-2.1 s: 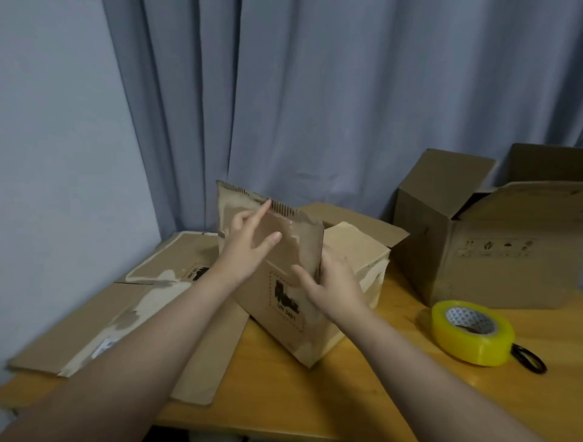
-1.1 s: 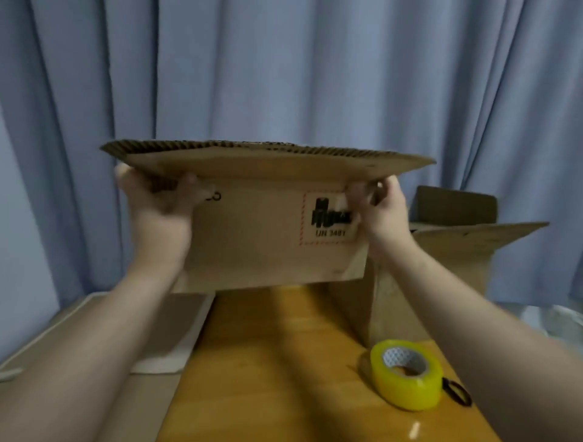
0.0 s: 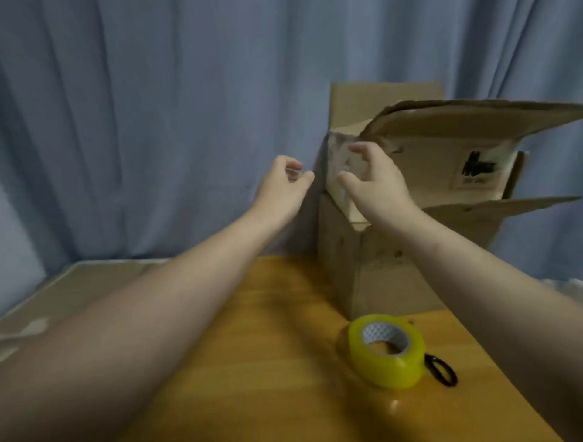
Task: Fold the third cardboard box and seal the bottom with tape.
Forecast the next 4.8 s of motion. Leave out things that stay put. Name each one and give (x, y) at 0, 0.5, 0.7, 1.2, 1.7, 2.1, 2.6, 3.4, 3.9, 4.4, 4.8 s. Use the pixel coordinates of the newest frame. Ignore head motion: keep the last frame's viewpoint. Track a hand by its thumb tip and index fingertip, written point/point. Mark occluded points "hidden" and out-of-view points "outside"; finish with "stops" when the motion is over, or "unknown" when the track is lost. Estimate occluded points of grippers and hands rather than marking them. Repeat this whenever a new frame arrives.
PICO cardboard box with torn patches and barcode sticker: (68, 296) (68, 296) outside outside (93, 379) (109, 398) (87, 412) (37, 394) (82, 274) (93, 308) (87, 315)
left hand: (309, 168)/(300, 164) (95, 377)/(90, 353) (105, 440)/(84, 395) (45, 390)/(51, 375) (139, 425)/(145, 382) (65, 436)/(41, 424) (1, 416)/(14, 399) outside/(48, 381) outside (167, 222)/(137, 182) (101, 245)/(50, 199)
right hand: (341, 166)/(350, 139) (134, 347)/(142, 339) (112, 381)/(120, 379) (86, 390)/(111, 378) (243, 327)/(242, 333) outside/(168, 401) outside/(173, 392) (144, 296)/(142, 310) (232, 127)/(243, 137) (217, 259)/(218, 261) (212, 255)/(218, 259)

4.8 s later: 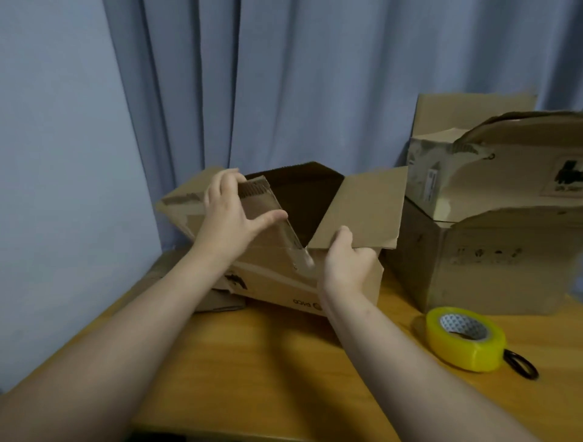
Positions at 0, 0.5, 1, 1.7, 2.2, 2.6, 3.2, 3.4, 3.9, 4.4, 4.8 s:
PICO cardboard box with torn patches and barcode sticker: (287, 251) (281, 270) (285, 283) (290, 293) (278, 303) (273, 305) (262, 297) (262, 295) (279, 295) (307, 311) (317, 320)
left hand: (285, 210)/(246, 179) (285, 212)/(251, 192) (231, 224)/(207, 220) (266, 288)/(256, 278) (228, 247)/(205, 241) (260, 289)/(259, 275) (197, 245)/(165, 208) (191, 242)/(190, 231) (263, 290)/(263, 264) (270, 291)/(283, 283) (263, 327)/(292, 298)
right hand: (347, 226)/(351, 230) (326, 207)/(349, 167) (300, 229)/(312, 228) (291, 239)/(306, 239) (376, 241)/(366, 242) (293, 314)/(296, 278) (263, 260)/(278, 220) (260, 253)/(279, 229) (309, 234)/(312, 218) (292, 282)/(300, 262) (342, 290)/(332, 278)

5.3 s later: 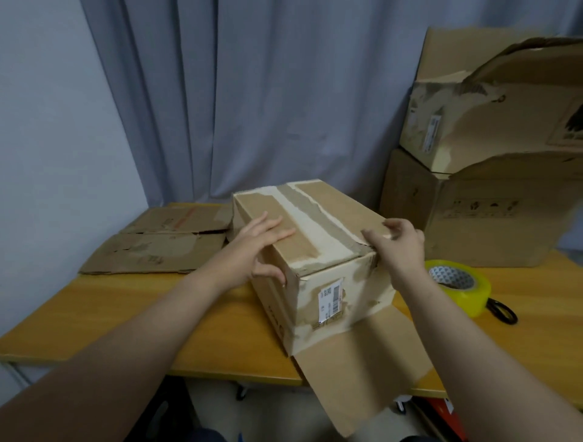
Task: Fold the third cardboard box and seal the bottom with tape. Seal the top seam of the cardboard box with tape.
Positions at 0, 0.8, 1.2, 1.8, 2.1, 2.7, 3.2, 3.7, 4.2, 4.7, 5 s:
PICO cardboard box with torn patches and barcode sticker: (310, 260) (275, 230) (259, 261) (276, 263) (278, 263) (304, 273) stops
yellow roll of packing tape: (457, 287) (457, 287) (457, 287) (453, 278) (405, 204) (236, 162) (240, 168) (249, 164) (246, 163) stops
left hand: (292, 279)/(295, 221) (324, 229)/(308, 177) (339, 254)/(324, 221) (344, 232)/(344, 229) (336, 236)/(328, 199) (255, 233)/(246, 220) (240, 171)/(242, 173) (242, 184)/(251, 168) (238, 183)/(239, 183) (233, 195)/(240, 185) (221, 210)/(244, 191)
right hand: (364, 226)/(383, 220) (361, 156)/(350, 156) (328, 215)/(324, 213) (438, 273)/(433, 272) (393, 197)/(397, 176) (276, 161)/(264, 158) (268, 160)/(277, 175) (274, 162)/(280, 176) (268, 167)/(277, 180) (262, 173)/(276, 183) (254, 179)/(268, 185)

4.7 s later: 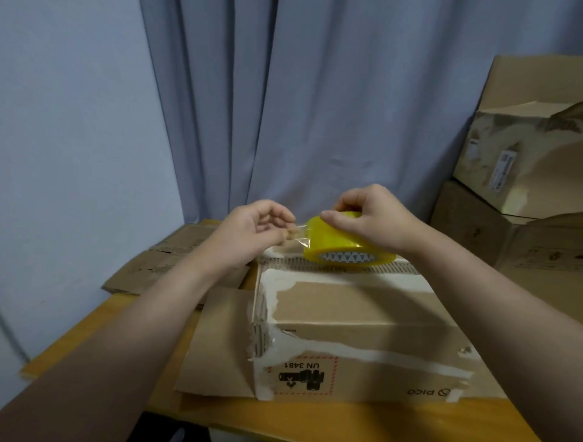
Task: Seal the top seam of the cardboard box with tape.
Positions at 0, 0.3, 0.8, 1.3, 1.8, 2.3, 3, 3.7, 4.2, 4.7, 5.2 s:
PICO cardboard box with torn patches and barcode sticker: (357, 321) (357, 321) (357, 321) (357, 321) (357, 321) (357, 321) (357, 321) (336, 315) (346, 316) (342, 314) (308, 317)
yellow roll of packing tape: (349, 240) (346, 244) (337, 249) (337, 212) (367, 228) (328, 240) (318, 245) (313, 225) (408, 245) (411, 242) (374, 245)
left hand: (285, 234)/(294, 224) (273, 252)/(297, 230) (287, 227)/(285, 233) (274, 205)/(276, 212) (241, 212)/(245, 216) (228, 261)/(233, 263) (243, 251)/(240, 249) (295, 263)/(292, 228) (305, 268)/(291, 240) (317, 275)/(314, 253) (319, 274)/(309, 241)
right hand: (319, 212)/(333, 223) (310, 218)/(323, 224) (340, 274)/(329, 207) (341, 225)/(355, 169) (350, 202)/(316, 192) (300, 216)/(282, 226) (316, 221)/(307, 227) (334, 231)/(324, 179) (383, 219)/(353, 210) (407, 242)/(409, 197) (368, 249)/(399, 210)

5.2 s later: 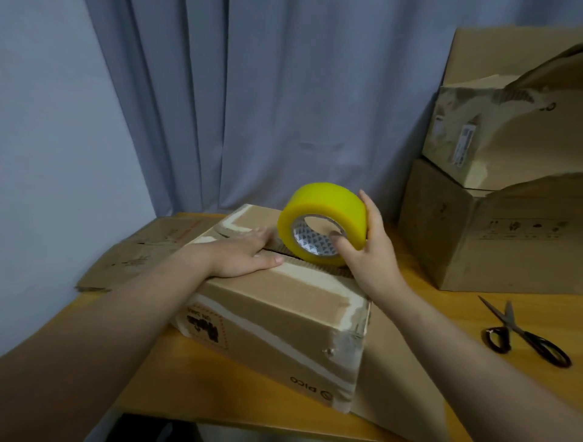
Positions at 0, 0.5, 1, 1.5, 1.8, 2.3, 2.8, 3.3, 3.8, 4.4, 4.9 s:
PICO cardboard box with torn patches and barcode sticker: (278, 303) (285, 303) (284, 302) (266, 294) (267, 291) (271, 290) (275, 290) (350, 264) (334, 253) stops
yellow roll of packing tape: (322, 224) (371, 234) (360, 236) (345, 229) (335, 215) (420, 269) (421, 300) (370, 329) (330, 312) (322, 336) (330, 328)
left hand: (284, 259)/(276, 226) (282, 259)/(277, 231) (277, 252)/(276, 239) (288, 264)/(277, 233) (300, 264)/(285, 233) (299, 263)/(291, 236) (360, 305)/(363, 253) (320, 272)/(345, 249) (350, 273)/(337, 283) (331, 283)/(326, 295) (342, 286)/(318, 276)
right hand: (330, 231)/(359, 188) (368, 215)/(351, 181) (370, 226)/(357, 185) (358, 226)/(391, 195) (347, 200)/(345, 157) (416, 244)/(395, 212) (432, 287)/(429, 245) (349, 350)/(378, 283) (342, 245)/(331, 230) (330, 262)/(326, 237) (332, 258)/(333, 246)

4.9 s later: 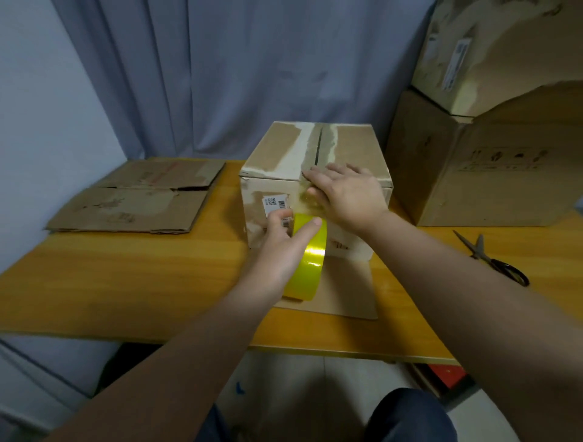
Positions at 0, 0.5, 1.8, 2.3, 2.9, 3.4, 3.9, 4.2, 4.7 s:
yellow roll of packing tape: (304, 257) (333, 263) (305, 265) (303, 270) (304, 271) (304, 272) (293, 270) (266, 259) (265, 258)
black-handled scissors: (489, 261) (521, 280) (320, 169) (386, 220) (354, 217) (354, 224) (352, 278) stops
left hand: (317, 214)/(294, 207) (335, 224)/(309, 220) (316, 215)/(304, 221) (316, 216)/(312, 227) (311, 222)/(310, 225) (311, 222)/(306, 223) (271, 221)/(275, 223) (252, 205)/(256, 211) (245, 208)/(250, 212)
right hand: (309, 190)/(311, 179) (446, 255)/(460, 246) (323, 190)/(331, 161) (364, 233)/(372, 232) (343, 230)/(364, 239) (346, 241)/(354, 241) (359, 294)/(348, 259) (314, 170)/(313, 151) (309, 201)/(312, 175)

